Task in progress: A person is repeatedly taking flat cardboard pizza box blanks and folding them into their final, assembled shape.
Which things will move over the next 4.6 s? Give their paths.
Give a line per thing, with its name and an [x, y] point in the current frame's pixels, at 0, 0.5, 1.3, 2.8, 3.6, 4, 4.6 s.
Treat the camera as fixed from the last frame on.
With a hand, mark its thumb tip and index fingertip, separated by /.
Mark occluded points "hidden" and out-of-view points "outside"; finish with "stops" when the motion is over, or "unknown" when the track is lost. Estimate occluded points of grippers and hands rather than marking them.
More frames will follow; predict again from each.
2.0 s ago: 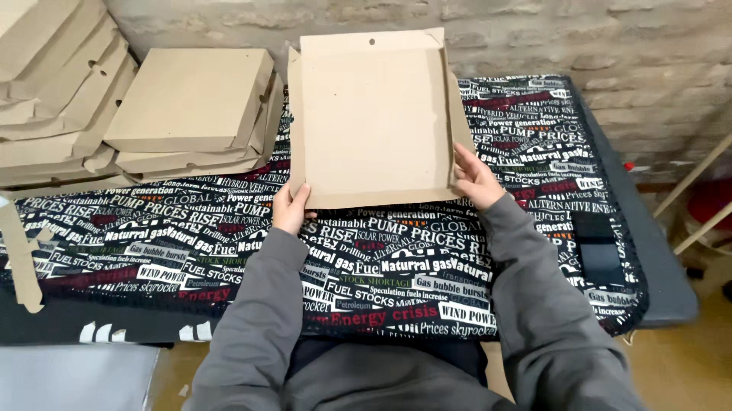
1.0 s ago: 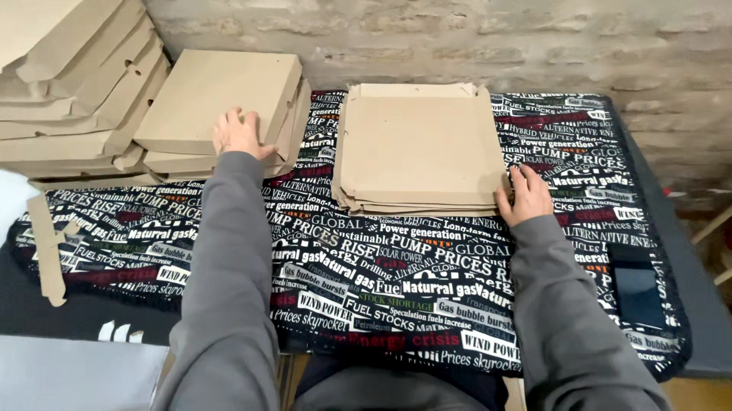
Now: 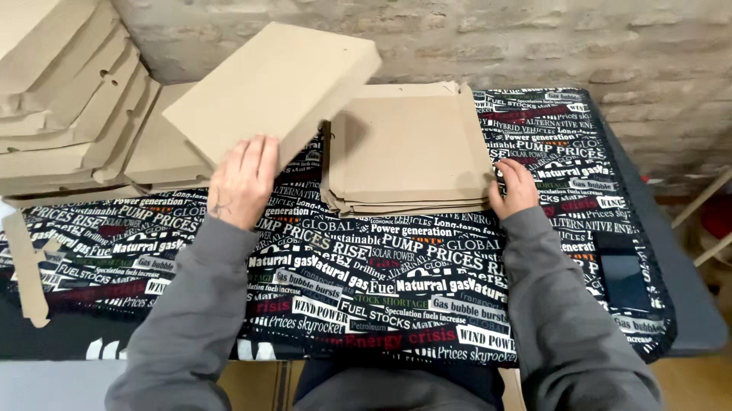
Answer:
cardboard pizza box lid: [272, 97] [411, 232] [175, 216] [181, 263] stops
cardboard pizza box base: hidden hidden [396, 253] [400, 252] [403, 254] [392, 235] [393, 129]
left hand: [270, 156]/[273, 139] [344, 311]/[354, 300] [218, 346]/[199, 332] [300, 315]/[307, 284] [305, 308]/[307, 283] [289, 294]/[291, 274] [321, 203]/[313, 181]
right hand: [493, 180]/[495, 162] [485, 190]/[475, 181] [467, 218]/[457, 193] [501, 193]/[490, 186] [501, 187]/[503, 180] [487, 195]/[471, 188] [483, 193]/[475, 184]

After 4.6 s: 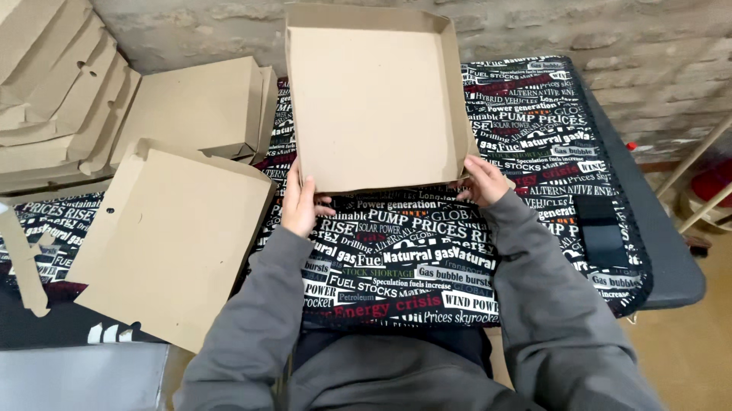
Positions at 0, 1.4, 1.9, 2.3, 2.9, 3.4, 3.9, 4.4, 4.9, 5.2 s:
cardboard pizza box lid: [175, 240] [175, 240] [176, 239] [168, 243] [281, 257] [301, 208] [341, 113] [362, 120] [384, 113] [376, 114]
cardboard pizza box base: [372, 100] [385, 118] [382, 116] [382, 116] [382, 116] [382, 116] hidden hidden hidden hidden
left hand: [306, 177]/[298, 157] [310, 151]/[297, 139] [261, 311]/[224, 286] [211, 340]/[206, 322] [279, 357]/[283, 345] [311, 333]/[317, 325] [284, 223]/[283, 225] [291, 183]/[302, 172] [337, 162]/[345, 144] [343, 170]/[335, 151]
right hand: [466, 162]/[459, 153] [463, 154]/[459, 132] [445, 162]/[449, 145] [385, 196]/[383, 181] [381, 187]/[364, 180] [433, 190]/[416, 165] [433, 192]/[433, 160] [447, 184]/[462, 138] [459, 156]/[465, 133] [449, 165]/[456, 156]

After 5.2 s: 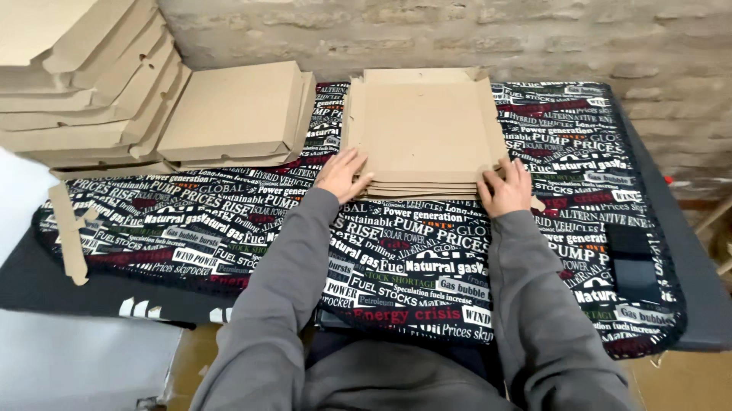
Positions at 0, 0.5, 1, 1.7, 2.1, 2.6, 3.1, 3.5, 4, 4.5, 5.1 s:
cardboard pizza box lid: [421, 126] [408, 119] stops
cardboard pizza box lid: [233, 110] [229, 102] [231, 104] [345, 153] [408, 236] [275, 181] [229, 221] stops
cardboard pizza box base: hidden hidden hidden hidden hidden [409, 239] [403, 238] [409, 227] [404, 224] [400, 223] [412, 272]
left hand: [373, 177]/[366, 157] [290, 143]/[273, 117] [279, 124]/[276, 107] [320, 243]/[329, 225] [363, 329]/[362, 289] [269, 293]/[250, 281] [247, 296]/[186, 304] [332, 303]/[318, 279] [328, 305]/[319, 272] [316, 303]/[315, 277] [307, 229]/[300, 209]
right hand: [478, 181]/[486, 173] [472, 187]/[478, 166] [473, 188]/[477, 169] [480, 179]/[484, 164] [488, 184]/[484, 165] [464, 192]/[463, 168] [461, 200]/[461, 184] [468, 190]/[468, 172] [471, 188]/[471, 169] [470, 187]/[470, 166] [455, 207]/[447, 183]

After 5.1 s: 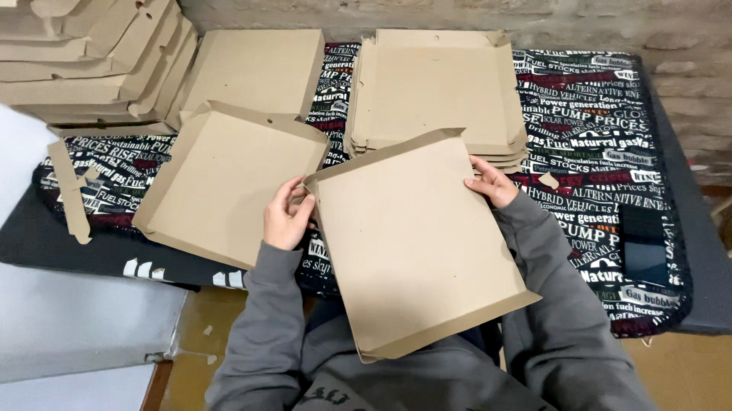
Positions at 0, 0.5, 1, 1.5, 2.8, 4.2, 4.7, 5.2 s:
cardboard pizza box lid: [232, 183] [232, 183] [232, 183] [232, 183] [234, 202] [381, 169] [440, 87] [435, 94]
cardboard pizza box base: [417, 245] [407, 230] [427, 146] [438, 96] [440, 89] [440, 89] hidden hidden
left hand: [311, 198]/[304, 177] [290, 185]/[298, 183] [343, 193]/[331, 160] [370, 123]/[363, 122] [253, 284]/[255, 275] [339, 228]/[347, 220] [379, 138]/[385, 126] [394, 148]/[376, 125]
right hand: [465, 181]/[458, 155] [472, 171]/[469, 146] [528, 129]/[517, 119] [486, 159]/[496, 141] [484, 158]/[486, 144] [485, 168]/[491, 134] [503, 155]/[522, 130] [484, 160]/[493, 151]

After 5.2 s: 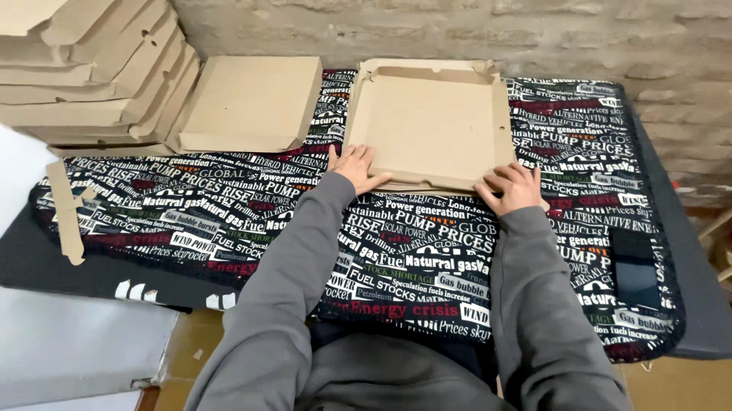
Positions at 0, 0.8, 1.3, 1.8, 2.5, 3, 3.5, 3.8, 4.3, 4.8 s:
cardboard pizza box lid: [430, 123] [426, 109] stops
cardboard pizza box base: [249, 103] [255, 101] [252, 95] [297, 95] [404, 248] [187, 168] [210, 221] stops
cardboard pizza box lid: hidden hidden hidden hidden [504, 257] [402, 237] [406, 229] [406, 221] [393, 216] [390, 227]
left hand: [390, 173]/[374, 151] [312, 143]/[299, 114] [298, 109]/[296, 101] [299, 134]/[303, 113] [332, 311]/[345, 299] [226, 283]/[201, 285] [226, 289]/[171, 296] [307, 304]/[299, 274] [305, 295]/[302, 268] [302, 291]/[300, 268]
right hand: [477, 185]/[485, 177] [482, 180]/[493, 160] [482, 179]/[485, 164] [481, 180]/[484, 167] [473, 190]/[477, 166] [470, 204]/[467, 172] [476, 195]/[476, 169] [481, 194]/[482, 168] [477, 194]/[482, 165] [473, 199]/[475, 171]

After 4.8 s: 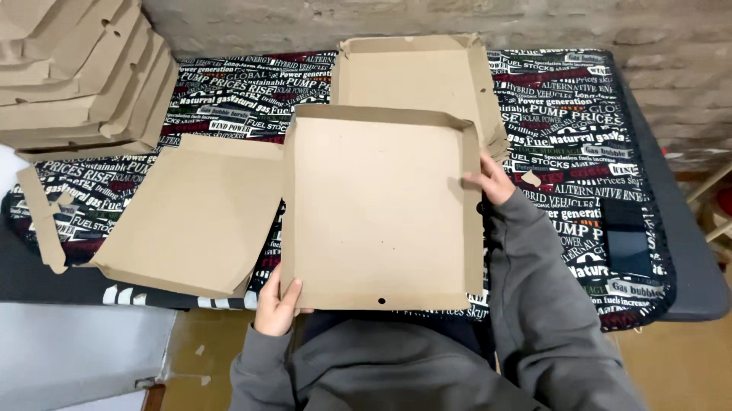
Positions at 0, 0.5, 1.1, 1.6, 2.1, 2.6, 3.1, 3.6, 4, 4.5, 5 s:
cardboard pizza box base: [192, 215] [192, 215] [192, 215] [192, 215] [192, 215] [192, 215] [197, 218] [223, 166] [397, 102] [416, 104] [414, 79]
cardboard pizza box lid: [382, 209] [386, 234] [367, 169] [390, 111] [406, 98] [405, 97] [409, 95] [409, 95] [409, 95] [409, 95] hidden
left hand: [297, 279]/[294, 257] [296, 287]/[296, 267] [285, 251]/[280, 238] [322, 175]/[311, 162] [326, 134]/[320, 125] [333, 168]/[313, 139] [253, 281]/[241, 270] [273, 276]/[280, 262] [364, 205]/[369, 197] [349, 176]/[321, 143] [344, 174]/[325, 134]
right hand: [464, 175]/[465, 145] [476, 169]/[469, 163] [479, 159]/[470, 153] [474, 166]/[480, 148] [472, 162]/[507, 124] [467, 165]/[467, 162] [467, 165]/[469, 153] [461, 165]/[459, 153] [488, 151]/[489, 142] [484, 151]/[498, 140] [478, 145]/[501, 132]

